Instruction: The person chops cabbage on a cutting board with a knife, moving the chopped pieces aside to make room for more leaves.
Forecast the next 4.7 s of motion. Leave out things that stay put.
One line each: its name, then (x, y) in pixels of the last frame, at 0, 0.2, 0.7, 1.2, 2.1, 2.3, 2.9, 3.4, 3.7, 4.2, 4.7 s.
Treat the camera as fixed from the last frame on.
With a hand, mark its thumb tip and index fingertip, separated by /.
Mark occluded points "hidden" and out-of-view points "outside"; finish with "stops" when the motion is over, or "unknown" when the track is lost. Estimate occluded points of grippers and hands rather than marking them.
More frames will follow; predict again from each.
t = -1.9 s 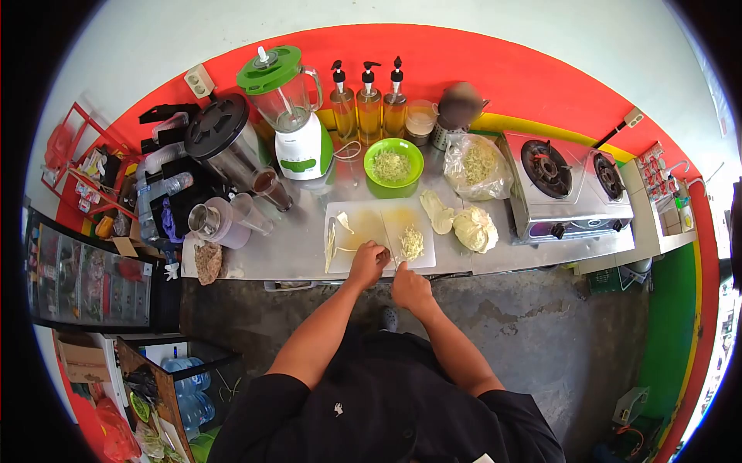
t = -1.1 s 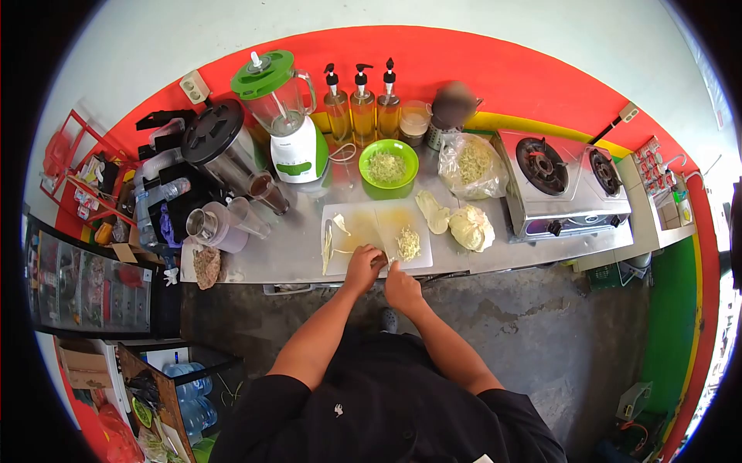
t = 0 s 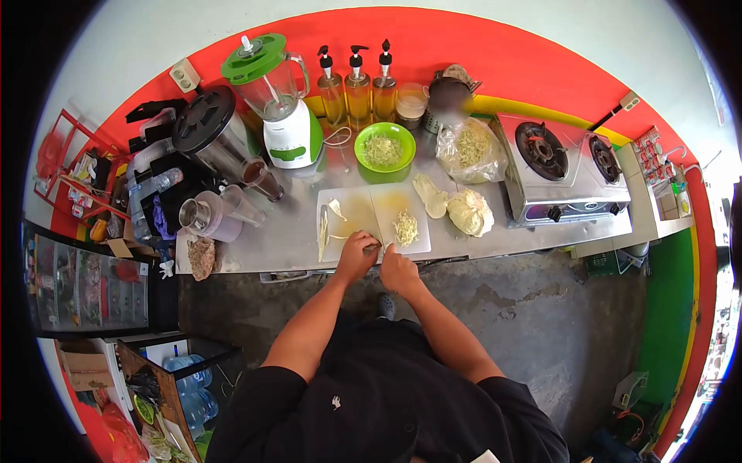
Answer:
long cabbage leaf piece: (380, 249) (381, 248) (376, 249) (368, 249) stops
left hand: (379, 246)/(379, 242) (378, 247)/(378, 243) (372, 247)/(375, 241) (365, 250)/(374, 243) (360, 256)/(365, 240) (354, 259)/(361, 243) (357, 261)/(361, 246) (356, 259)/(360, 245) (355, 259)/(359, 245) (354, 255)/(359, 244) (354, 253)/(359, 243)

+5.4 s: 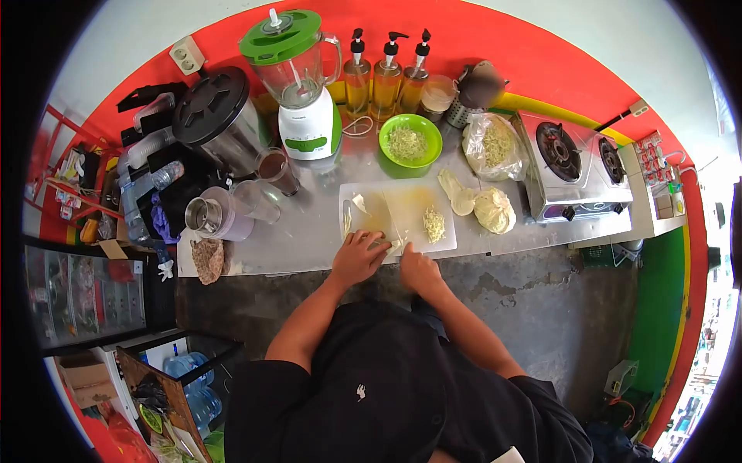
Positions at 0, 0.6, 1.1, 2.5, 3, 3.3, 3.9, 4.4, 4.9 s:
right hand: (408, 261)/(413, 248) (403, 266)/(410, 253) (406, 262)/(411, 252) (403, 271)/(408, 259) (404, 272)/(409, 258) (403, 270)/(409, 255) (402, 268)/(408, 255) (401, 275)/(408, 260) (399, 272)/(404, 262)

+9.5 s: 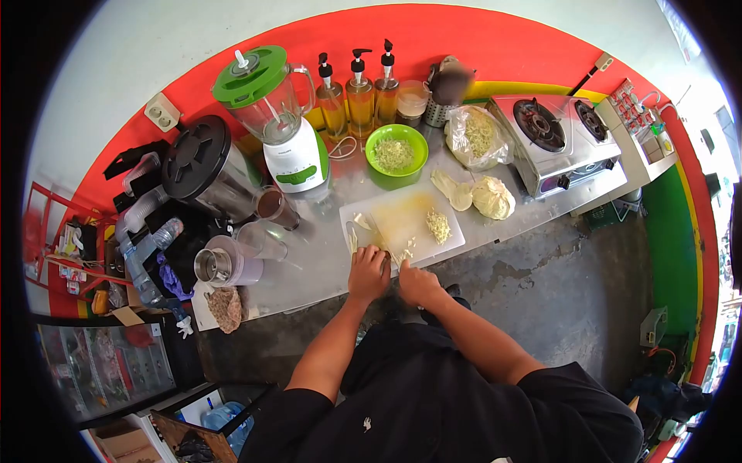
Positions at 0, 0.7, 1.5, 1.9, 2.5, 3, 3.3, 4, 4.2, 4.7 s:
kitchen knife: (386, 244) (385, 240) (405, 245) (429, 227) (388, 244) (425, 229) (433, 226) (419, 241) stops
triangular cabbage leaf piece: (361, 221) (361, 221) (361, 221) (361, 221) (363, 241) (372, 244) (405, 239) (413, 243) stops
left hand: (388, 260)/(385, 254) (386, 260)/(383, 254) (368, 258)/(367, 249) (363, 243)/(362, 229) (364, 244)/(362, 240) (370, 239)/(367, 238) (406, 236)/(404, 235) (407, 252)/(410, 244) (405, 252)/(409, 244) (400, 247)/(407, 240)
right hand: (407, 279)/(409, 269) (398, 278)/(406, 265) (421, 285)/(429, 268) (443, 265)/(450, 253) (412, 277)/(414, 262) (439, 268)/(446, 255) (443, 264)/(449, 251) (439, 273)/(441, 264) (434, 267)/(435, 256) (431, 271)/(434, 257)

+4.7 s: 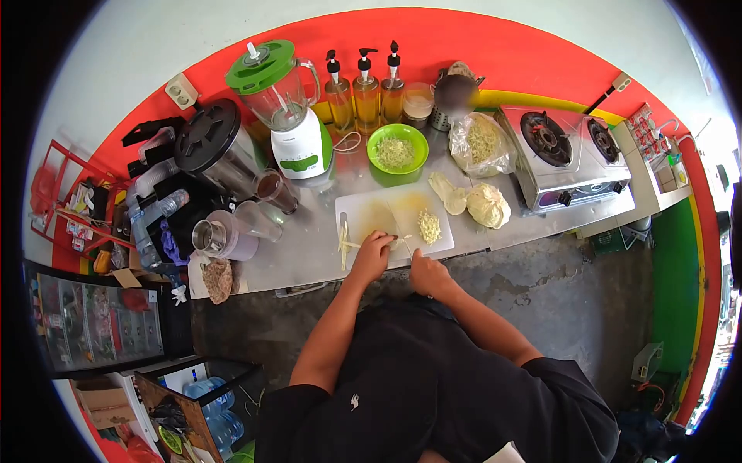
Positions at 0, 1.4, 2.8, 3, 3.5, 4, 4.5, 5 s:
kitchen knife: (405, 235) (410, 228) (398, 233) (400, 237) (399, 235) (394, 223) stops
right hand: (416, 269)/(421, 256) (421, 262)/(425, 254) (407, 269)/(414, 259) (411, 273)/(417, 263) (407, 267)/(413, 258) (402, 259)/(410, 249) (404, 256)/(411, 246) (404, 265)/(411, 256)

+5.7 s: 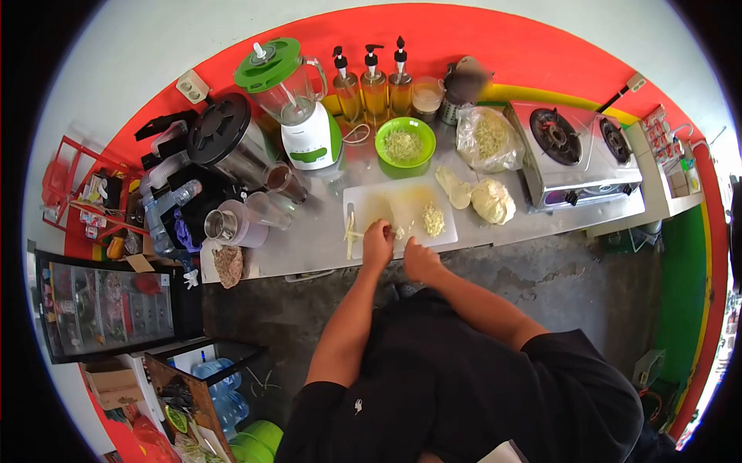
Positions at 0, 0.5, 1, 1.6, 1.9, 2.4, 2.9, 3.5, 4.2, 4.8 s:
kitchen knife: (398, 222) (401, 227) (398, 223) (397, 221) (393, 219) (394, 219) (394, 223) (392, 220) (414, 215) (400, 218)
left hand: (391, 229)/(389, 225) (395, 229)/(390, 230) (392, 230)/(392, 231) (396, 229)/(393, 232) (394, 230)/(392, 231) (396, 230)/(393, 231) (395, 230)/(392, 230) (393, 230)/(390, 231) (398, 233)/(394, 229) (402, 235)/(401, 235)
right hand: (410, 257)/(415, 246) (416, 258)/(421, 248) (414, 259)/(418, 248) (411, 254)/(417, 242) (409, 251)/(414, 240) (411, 250)/(415, 238) (409, 255)/(413, 244) (406, 251)/(409, 242) (422, 248)/(430, 239) (414, 251)/(419, 240)

